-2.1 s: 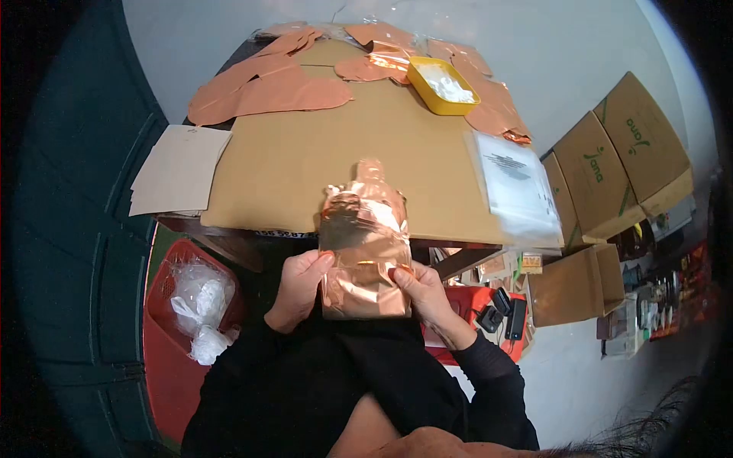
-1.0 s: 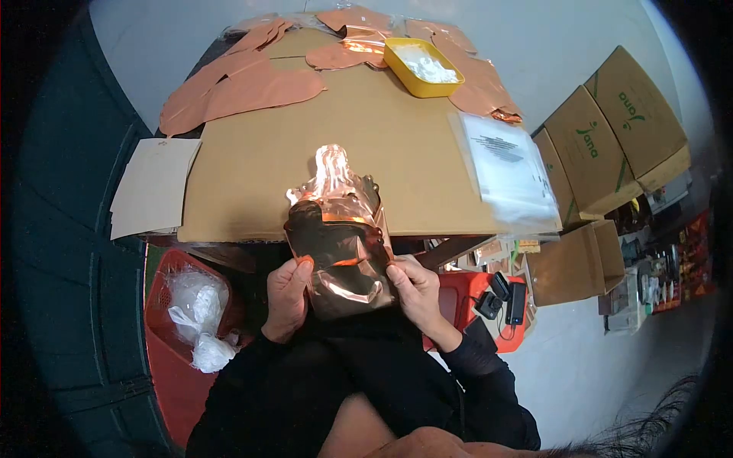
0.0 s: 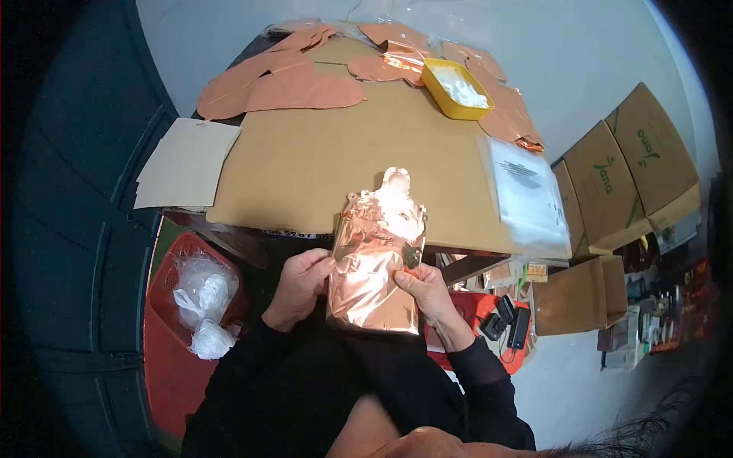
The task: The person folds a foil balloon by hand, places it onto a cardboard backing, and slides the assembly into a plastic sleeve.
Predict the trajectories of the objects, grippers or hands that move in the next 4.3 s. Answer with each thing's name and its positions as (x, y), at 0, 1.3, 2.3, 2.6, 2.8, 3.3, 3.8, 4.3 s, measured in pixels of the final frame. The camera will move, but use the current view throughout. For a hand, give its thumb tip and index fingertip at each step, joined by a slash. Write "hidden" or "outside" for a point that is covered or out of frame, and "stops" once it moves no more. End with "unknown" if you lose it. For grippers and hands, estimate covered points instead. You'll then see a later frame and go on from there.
rose-gold foil balloon: (377, 259) (370, 268) (365, 296) (368, 312) (370, 313) (369, 316) (369, 308) (368, 296)
left hand: (331, 260)/(340, 260) (331, 269)/(331, 276) (324, 268)/(338, 265) (322, 271)/(333, 272) (323, 275)/(335, 279) (330, 265)/(338, 283) (333, 271)/(332, 286) (332, 255)/(342, 265)
right hand: (397, 274)/(391, 273) (392, 275)/(378, 282) (386, 283)/(375, 272) (398, 289)/(395, 294) (400, 286)/(399, 290) (400, 288)/(400, 295) (408, 260)/(389, 270) (403, 262)/(398, 271)

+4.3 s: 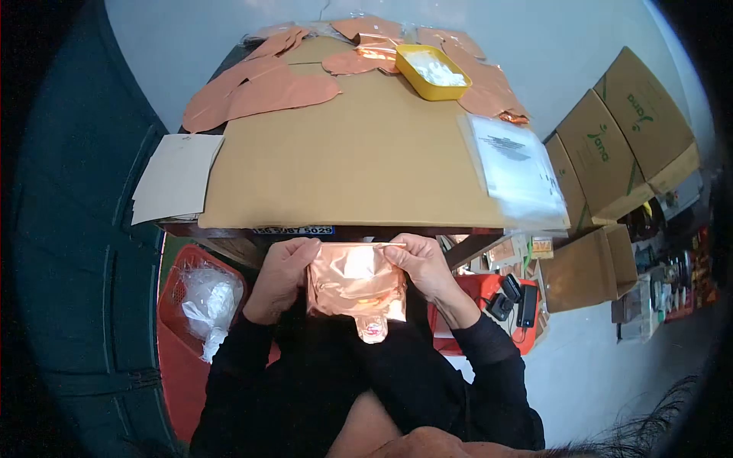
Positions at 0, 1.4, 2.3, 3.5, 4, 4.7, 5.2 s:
rose-gold foil balloon: (356, 283) (358, 209) (365, 195) (446, 152) (450, 159) (463, 157) (466, 159)
cardboard backing card: (176, 176) (176, 176) (176, 176) (178, 169) (173, 170) (343, 161) (358, 167)
left hand: (315, 246)/(327, 255) (332, 206)/(339, 187) (342, 197)/(347, 186) (195, 205)/(175, 179) (179, 194)/(177, 186) (372, 201)/(366, 198) (400, 203)/(389, 194)
right hand: (387, 246)/(384, 256) (384, 260)/(380, 253) (377, 229)/(376, 209) (463, 163)/(463, 172) (467, 168)/(467, 176) (478, 171)/(472, 171) (480, 173)/(477, 176)

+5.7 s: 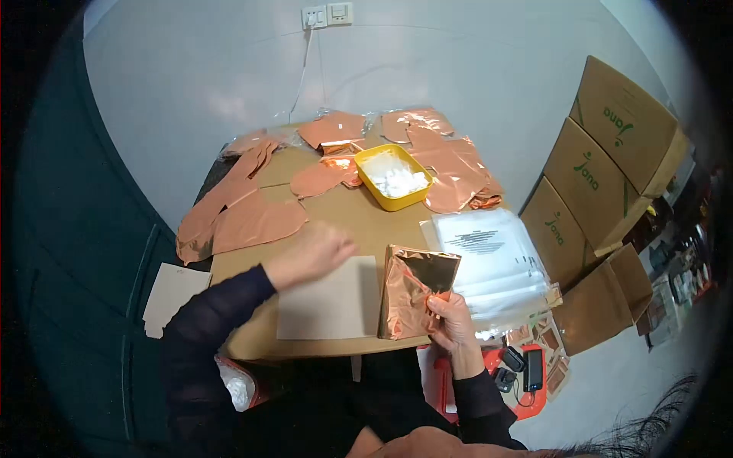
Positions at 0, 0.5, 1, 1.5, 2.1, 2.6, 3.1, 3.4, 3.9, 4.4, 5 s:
rose-gold foil balloon: (416, 291) (413, 294) (416, 290) (408, 297) (333, 307) (332, 299) (327, 299) (323, 300) (313, 302) (326, 302) (328, 301)
small white ribbon coil: hidden hidden (381, 159) (332, 293) hidden hidden hidden hidden hidden hidden hidden
left hand: (351, 250)/(340, 250) (384, 167)/(388, 167) (376, 154)/(374, 154) (329, 289)/(324, 291) (301, 297)/(287, 255) (334, 329)/(318, 265) (342, 328)/(323, 271) (328, 331)/(311, 274) (297, 287)/(290, 252) (340, 332)/(341, 277) (340, 332)/(352, 287)
right hand: (430, 298)/(429, 302) (431, 301)/(425, 301) (428, 295)/(425, 297) (428, 297)/(420, 291) (330, 290)/(337, 292) (329, 274)/(338, 276) (328, 305)/(330, 270) (328, 322)/(330, 279) (327, 326)/(324, 285) (341, 313)/(337, 282) (382, 330)/(364, 306)

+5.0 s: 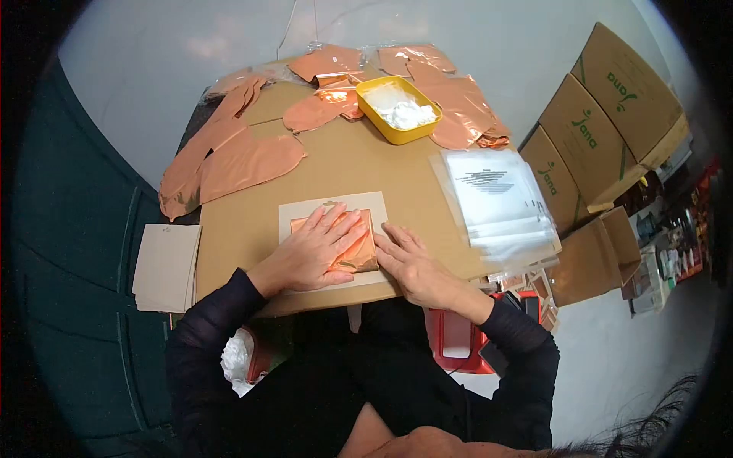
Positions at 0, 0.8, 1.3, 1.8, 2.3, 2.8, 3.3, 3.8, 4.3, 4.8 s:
rose-gold foil balloon: (337, 244) (334, 242) (333, 243) (333, 244) (337, 244) (333, 246) (334, 245) (338, 246) (369, 294) (376, 300)
cardboard backing card: (336, 240) (336, 240) (336, 240) (336, 240) (336, 240) (336, 240) (336, 240) (339, 241) (364, 290) (371, 296)
left hand: (352, 278)/(363, 226) (352, 280)/(366, 232) (353, 281)/(365, 238) (354, 283)/(366, 239) (354, 282)/(367, 239) (355, 283)/(367, 240) (354, 284)/(367, 238) (353, 285)/(365, 240) (382, 321)/(395, 285) (386, 317)/(399, 283)
right hand: (397, 273)/(377, 247) (400, 267)/(373, 249) (403, 266)/(379, 260) (370, 316)/(362, 263) (378, 295)/(385, 244) (363, 333)/(370, 275) (354, 265)/(365, 211) (404, 302)/(384, 303) (391, 318)/(380, 305) (392, 313)/(385, 295)

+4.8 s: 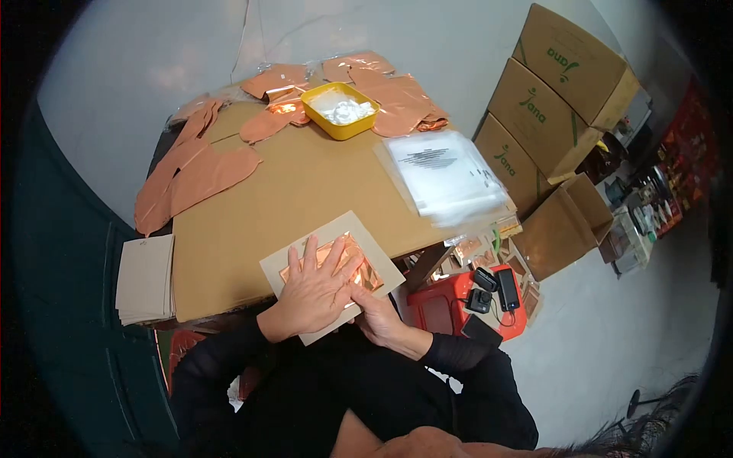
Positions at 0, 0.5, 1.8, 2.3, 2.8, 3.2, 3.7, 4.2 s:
rose-gold foil balloon: (336, 275) (481, 221) (443, 221) (411, 246) (410, 236) (372, 265) (367, 267) (358, 268)
cardboard backing card: (332, 275) (480, 215) (441, 217) (408, 241) (409, 233) (372, 263) (365, 265) (355, 265)
clear plastic sleeve: (441, 174) (441, 174) (298, 214) (291, 214) (296, 221) (296, 219) (295, 226) (300, 218)
left hand: (347, 288)/(355, 256) (384, 159)/(379, 135) (306, 239)/(293, 217) (313, 239)/(300, 237) (314, 235)/(309, 240) (318, 234)/(312, 238) (327, 241)/(317, 245) (334, 256)/(325, 249)
right hand: (353, 285)/(345, 271) (498, 236)/(488, 218) (465, 231)/(455, 216) (433, 252)/(429, 234) (430, 245)/(433, 224) (393, 260)/(388, 246) (386, 262)/(379, 249) (377, 262)/(371, 248)

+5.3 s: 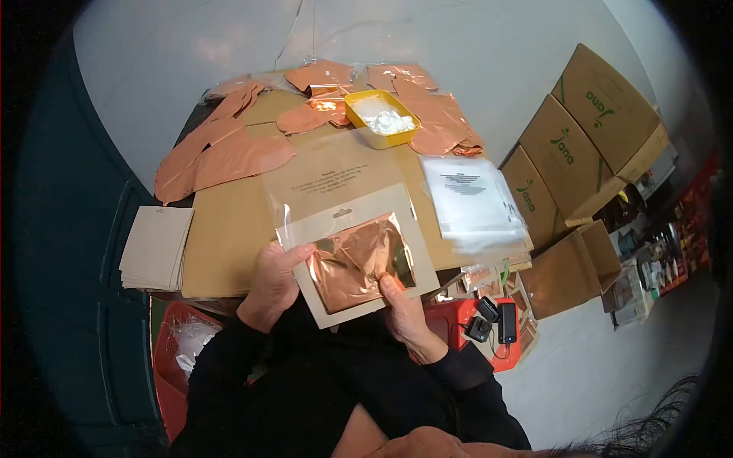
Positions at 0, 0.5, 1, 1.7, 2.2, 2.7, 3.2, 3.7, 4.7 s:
rose-gold foil balloon: (360, 263) (349, 319) (347, 332) (346, 306) (342, 275) (343, 272) (339, 269) (336, 265) (401, 269)
cardboard backing card: (357, 256) (348, 309) (347, 318) (344, 294) (341, 267) (342, 265) (336, 261) (333, 255) (379, 269)
clear plastic sleeve: (337, 192) (348, 240) (345, 259) (343, 284) (339, 261) (340, 258) (335, 256) (333, 253) (376, 268)
left hand: (310, 249)/(312, 225) (310, 288)/(317, 285) (308, 314)/(319, 303) (310, 325)/(317, 324) (304, 288)/(314, 300) (356, 316)/(351, 288) (354, 311)/(359, 282) (350, 300)/(356, 275) (302, 249)/(313, 255)
right hand: (386, 278)/(386, 258) (407, 284)/(390, 277) (376, 298)/(369, 285) (378, 297)/(376, 304) (380, 308)/(362, 309) (375, 305)/(359, 313) (359, 306)/(348, 320) (354, 306)/(343, 318) (433, 275)/(418, 254)

